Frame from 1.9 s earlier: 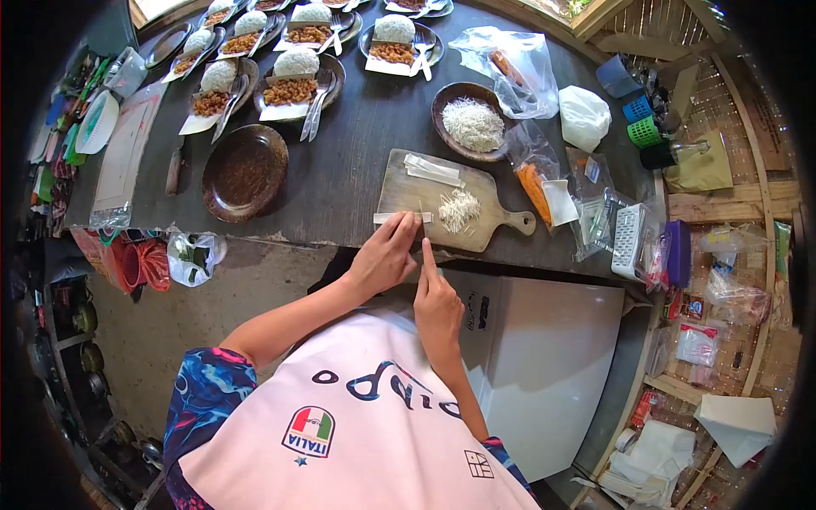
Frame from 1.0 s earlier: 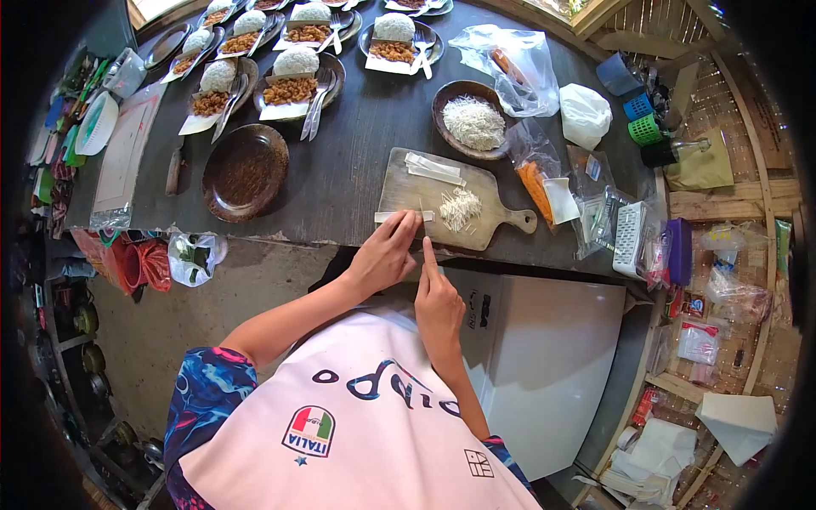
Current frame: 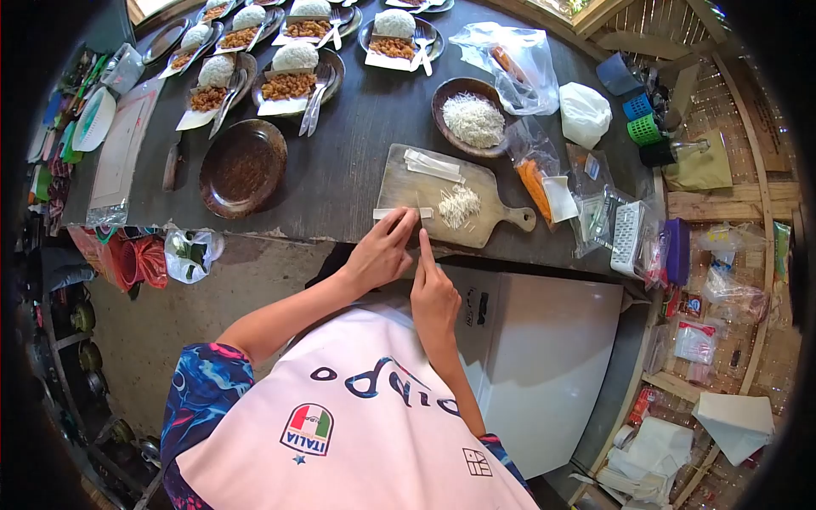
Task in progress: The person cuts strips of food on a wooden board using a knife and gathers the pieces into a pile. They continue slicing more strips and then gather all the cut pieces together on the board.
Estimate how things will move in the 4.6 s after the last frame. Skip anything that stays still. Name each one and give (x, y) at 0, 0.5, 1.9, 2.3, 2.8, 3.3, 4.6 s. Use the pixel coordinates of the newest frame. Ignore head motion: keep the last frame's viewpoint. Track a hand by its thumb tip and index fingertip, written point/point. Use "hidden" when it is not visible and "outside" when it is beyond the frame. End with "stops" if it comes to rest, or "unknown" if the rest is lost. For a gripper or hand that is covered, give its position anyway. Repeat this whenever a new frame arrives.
small black-handled knife: (421, 218) (420, 222) (445, 218) (449, 227) (438, 233) stops
flat white food strip: (402, 213) (402, 213) (408, 213) (412, 211) (423, 210) stops
left hand: (403, 254)/(412, 215) (403, 254)/(412, 215) (401, 239)/(411, 211) (402, 226)/(409, 212) (406, 238)/(427, 211) (410, 247)/(425, 211) (410, 248)/(423, 210)
right hand: (419, 269)/(426, 233) (417, 267)/(424, 232) (441, 254)/(446, 230) (447, 259)/(454, 233) (437, 273)/(443, 243) (435, 266)/(438, 235) (437, 266)/(440, 236)

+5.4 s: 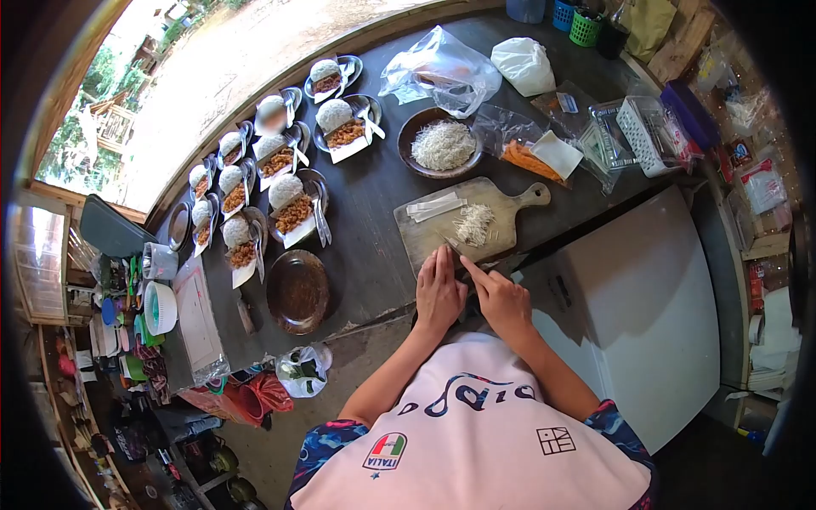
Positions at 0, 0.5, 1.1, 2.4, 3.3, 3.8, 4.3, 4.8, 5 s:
small black-handled knife: (456, 252) (456, 251) (456, 253) (454, 255) (461, 243) (480, 268) (472, 275) stops
left hand: (457, 283)/(446, 248) (458, 284)/(447, 250) (456, 284)/(445, 249) (456, 285)/(444, 250) (445, 278)/(438, 252) (440, 273)/(445, 251) (446, 278)/(446, 251) (454, 286)/(446, 252) (454, 287)/(447, 253)
right hand: (478, 284)/(465, 259) (477, 284)/(465, 259) (475, 284)/(464, 259) (473, 284)/(462, 260) (477, 269)/(469, 247) (490, 284)/(500, 287) (478, 289)/(489, 289) (470, 280)/(481, 279) (478, 290)/(490, 289)

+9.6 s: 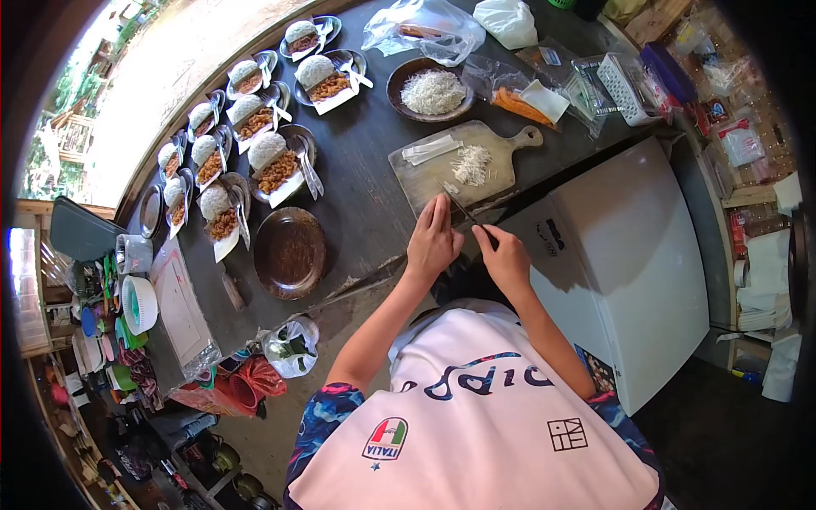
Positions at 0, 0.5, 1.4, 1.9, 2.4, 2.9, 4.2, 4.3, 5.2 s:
small black-handled knife: (467, 214) (468, 218) (481, 221) (475, 218) (471, 219) (477, 228) (470, 218) stops
left hand: (453, 231)/(443, 199) (453, 230)/(442, 199) (441, 213)/(450, 189) (436, 218)/(447, 189) stops
right hand: (474, 229)/(484, 230) (475, 231)/(484, 232) (495, 228)/(493, 238) (486, 228)/(489, 234) (481, 236)/(492, 241) (481, 240)/(491, 247) (472, 229)/(477, 237) (469, 228)/(474, 237) (474, 236)/(481, 241)

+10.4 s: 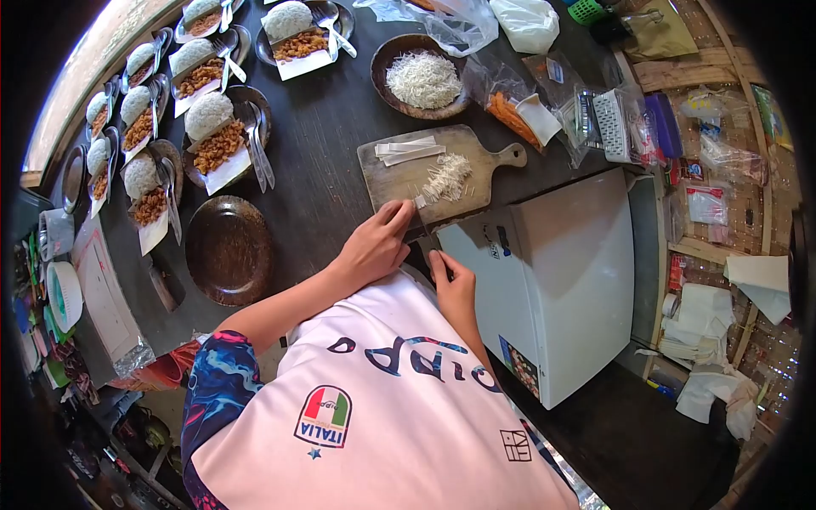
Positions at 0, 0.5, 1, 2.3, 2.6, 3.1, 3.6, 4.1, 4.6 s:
small black-handled knife: (427, 236) (427, 240) (426, 239) (424, 237) (423, 238) (422, 238) (420, 238) (436, 221) (432, 242)
left hand: (401, 247)/(409, 208) (401, 248)/(407, 210) (402, 247)/(404, 213) (397, 251)/(404, 212) (399, 249)/(401, 214) (396, 252)/(403, 215) (395, 250)/(405, 212) (390, 233)/(411, 210) (395, 229)/(414, 207)
right hand: (432, 253)/(431, 258) (433, 258)/(430, 263) (432, 260)/(432, 261) (429, 258)/(430, 261) (429, 259)/(429, 262) (429, 259)/(427, 263) (426, 261)/(425, 262) (449, 246)/(438, 252) (441, 265)/(438, 267)

